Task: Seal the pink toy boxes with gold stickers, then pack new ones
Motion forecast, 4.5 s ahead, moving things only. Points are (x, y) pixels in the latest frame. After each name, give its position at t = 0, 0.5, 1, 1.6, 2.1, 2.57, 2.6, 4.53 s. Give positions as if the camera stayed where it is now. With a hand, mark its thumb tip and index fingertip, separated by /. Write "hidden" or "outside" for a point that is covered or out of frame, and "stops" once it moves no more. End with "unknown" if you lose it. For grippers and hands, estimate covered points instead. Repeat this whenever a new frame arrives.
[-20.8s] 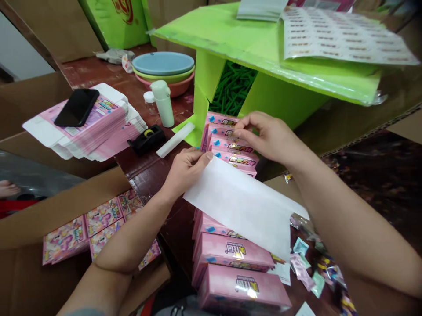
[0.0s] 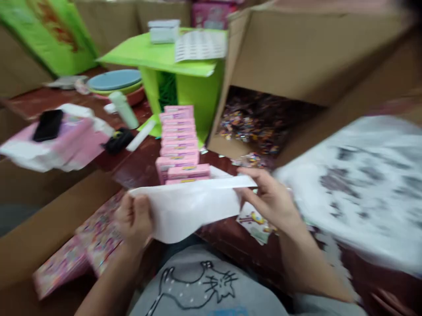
white sheet of gold stickers: (191, 205) (269, 188) (229, 196) (235, 202) (229, 216) (216, 217) (215, 216) (187, 220)
left hand: (143, 194)/(147, 200) (272, 238)/(251, 186) (211, 199)/(202, 187) (198, 195)/(194, 182) (198, 205)/(193, 201) (181, 203)/(179, 204) (180, 203)/(178, 205) (149, 201)/(149, 204)
right hand: (234, 196)/(236, 177) (299, 229)/(303, 194) (263, 204)/(272, 209) (267, 207)/(271, 199) (258, 211)/(260, 210) (269, 202)/(254, 196) (265, 204)/(253, 197) (271, 198)/(240, 172)

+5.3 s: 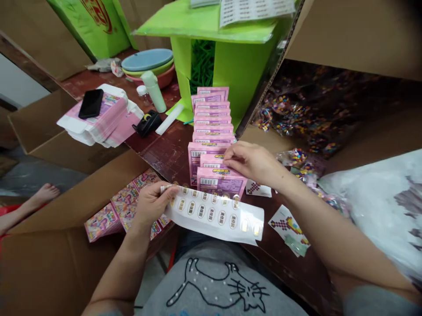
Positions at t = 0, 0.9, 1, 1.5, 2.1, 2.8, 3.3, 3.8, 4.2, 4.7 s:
white sheet of gold stickers: (214, 215) (202, 192) (202, 191) (216, 189) (212, 179) (214, 164) (212, 163) (217, 149) (215, 149) (216, 139)
left hand: (176, 188)/(176, 193) (169, 173)/(168, 179) (170, 172)/(169, 178) (181, 167)/(181, 173) (178, 161)/(177, 166) (183, 144)/(182, 152) (182, 144)/(180, 154) (189, 133)/(185, 145) (188, 134)/(188, 142) (197, 134)/(198, 130)
right hand: (226, 163)/(228, 164) (212, 148)/(215, 148) (211, 147)/(213, 145) (208, 150)/(209, 143) (216, 142)/(220, 145) (213, 142)/(214, 147) (214, 126)/(212, 123) (212, 116)/(217, 121) (213, 119)/(214, 115) (208, 133)/(215, 135)

